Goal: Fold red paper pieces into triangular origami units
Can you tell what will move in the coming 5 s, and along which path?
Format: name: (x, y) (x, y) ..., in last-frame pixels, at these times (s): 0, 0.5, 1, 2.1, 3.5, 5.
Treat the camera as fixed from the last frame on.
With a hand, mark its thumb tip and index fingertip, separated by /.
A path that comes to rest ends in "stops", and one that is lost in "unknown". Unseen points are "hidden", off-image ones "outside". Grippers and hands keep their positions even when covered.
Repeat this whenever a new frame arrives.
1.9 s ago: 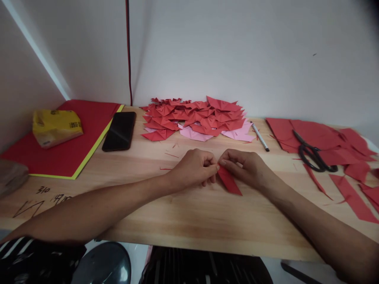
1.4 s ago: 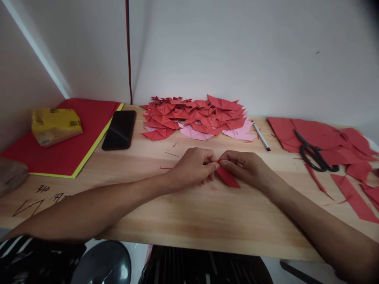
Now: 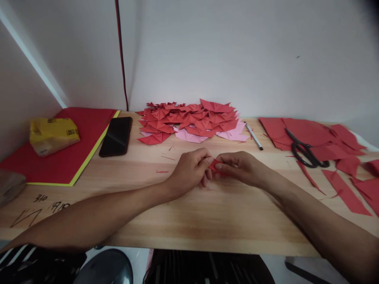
small folded red paper piece: (214, 166) (211, 156) (211, 156) (209, 157) (212, 162) (212, 163)
left hand: (215, 159)/(212, 168) (214, 162)/(215, 146) (212, 153)/(207, 145) (218, 164)/(212, 153) (213, 159)/(213, 163) (211, 159)/(214, 164)
right hand: (215, 167)/(218, 177) (217, 161)/(221, 168) (216, 163)/(218, 169) (222, 166)/(216, 170) (215, 161)/(222, 164) (217, 157)/(220, 165)

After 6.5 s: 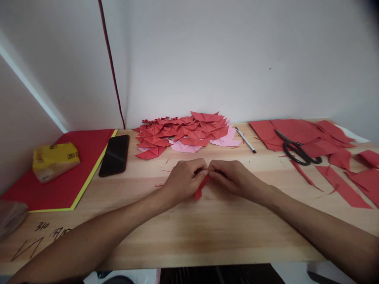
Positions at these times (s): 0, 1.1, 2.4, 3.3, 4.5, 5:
small folded red paper piece: (201, 185) (203, 181) (212, 173) (213, 175) (209, 172) (208, 173)
left hand: (205, 172)/(204, 178) (205, 167)/(204, 173) (211, 161)/(206, 171) (215, 169)/(204, 178) (212, 169)/(207, 175) (216, 171)/(209, 174)
right hand: (211, 173)/(216, 179) (210, 170)/(211, 175) (217, 163)/(222, 170) (214, 163)/(220, 170) (215, 162)/(221, 172) (213, 167)/(221, 173)

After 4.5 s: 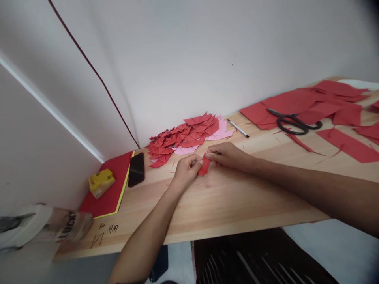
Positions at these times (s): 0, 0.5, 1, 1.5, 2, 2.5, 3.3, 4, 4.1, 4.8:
small folded red paper piece: (204, 165) (203, 166) (206, 169) (206, 171) (204, 170) (202, 169) (198, 161) (195, 159) (196, 159) (201, 157)
left hand: (205, 162)/(204, 168) (207, 162)/(206, 167) (210, 167)/(207, 172) (208, 168)/(208, 171) (208, 166)/(207, 172) (208, 164)/(206, 170) (195, 159)/(193, 153) (201, 160)/(198, 160) (200, 161)/(198, 159) (204, 160)/(205, 159)
right hand: (206, 156)/(215, 163) (205, 159)/(214, 163) (206, 157)/(218, 161) (206, 160)/(213, 165) (205, 162)/(216, 167) (207, 162)/(212, 167) (208, 161)/(203, 160) (209, 163)/(205, 164) (208, 166)/(203, 164) (205, 158)/(208, 157)

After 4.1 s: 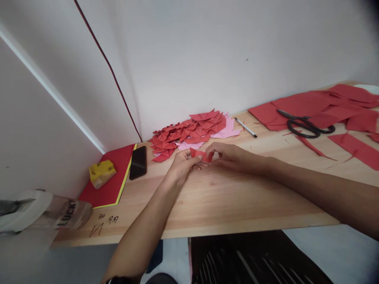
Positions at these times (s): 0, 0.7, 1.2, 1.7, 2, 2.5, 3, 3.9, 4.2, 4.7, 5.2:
small folded red paper piece: (202, 155) (208, 153) (210, 152) stops
left hand: (207, 157)/(204, 155) (212, 156)/(211, 156) (213, 157)/(210, 155) (215, 159)/(211, 157) (215, 160)/(211, 157) (214, 159)/(208, 156) (213, 159)/(213, 165) (214, 158)/(214, 163) (217, 166)/(212, 153) (210, 163)/(209, 160) (213, 158)/(210, 157)
right hand: (215, 163)/(209, 161) (213, 154)/(215, 153) (212, 153)/(215, 154) (211, 154)/(216, 156) (211, 155)/(217, 155) (212, 156)/(215, 157) (211, 156)/(214, 162) (211, 150)/(216, 159) (211, 152)/(217, 157) (212, 158)/(216, 160) (211, 158)/(216, 160)

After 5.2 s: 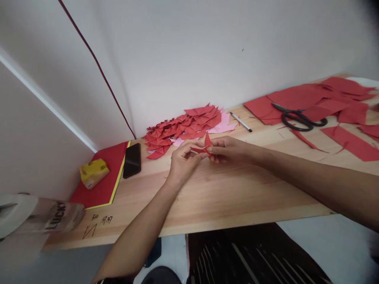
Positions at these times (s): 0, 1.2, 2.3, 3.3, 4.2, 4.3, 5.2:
small folded red paper piece: (205, 147) (199, 144) (199, 143) (199, 145) (199, 147) stops
left hand: (208, 154)/(205, 153) (206, 151)/(203, 149) (203, 149)/(198, 149) (203, 149)/(198, 151) (206, 150)/(203, 157) (206, 150)/(203, 160) (206, 149)/(201, 160)
right hand: (205, 155)/(211, 156) (203, 153)/(211, 156) (203, 152)/(210, 158) (203, 154)/(207, 160) (203, 159)/(206, 163) (203, 160)/(207, 163) (204, 158)/(211, 164)

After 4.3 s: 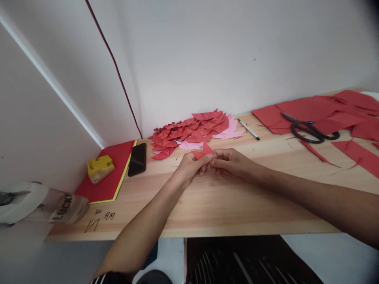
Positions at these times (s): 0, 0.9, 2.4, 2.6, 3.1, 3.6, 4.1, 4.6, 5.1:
small folded red paper piece: (205, 151) (204, 153) (205, 153) (206, 153) (209, 158) (204, 152) (204, 152) (205, 151) (208, 152)
left hand: (213, 154)/(208, 165) (213, 154)/(207, 164) (213, 156)/(210, 162) (213, 157)/(212, 163) (217, 162)/(216, 168) (213, 155)/(209, 162) (213, 157)/(210, 163) (210, 154)/(207, 163) (211, 156)/(211, 164)
right hand: (209, 164)/(212, 168) (211, 163)/(216, 169) (210, 162)/(214, 168) (211, 158)/(216, 168) (211, 155)/(219, 167) (211, 159)/(218, 167) (211, 156)/(220, 166) (211, 159)/(217, 165) (211, 161)/(215, 166)

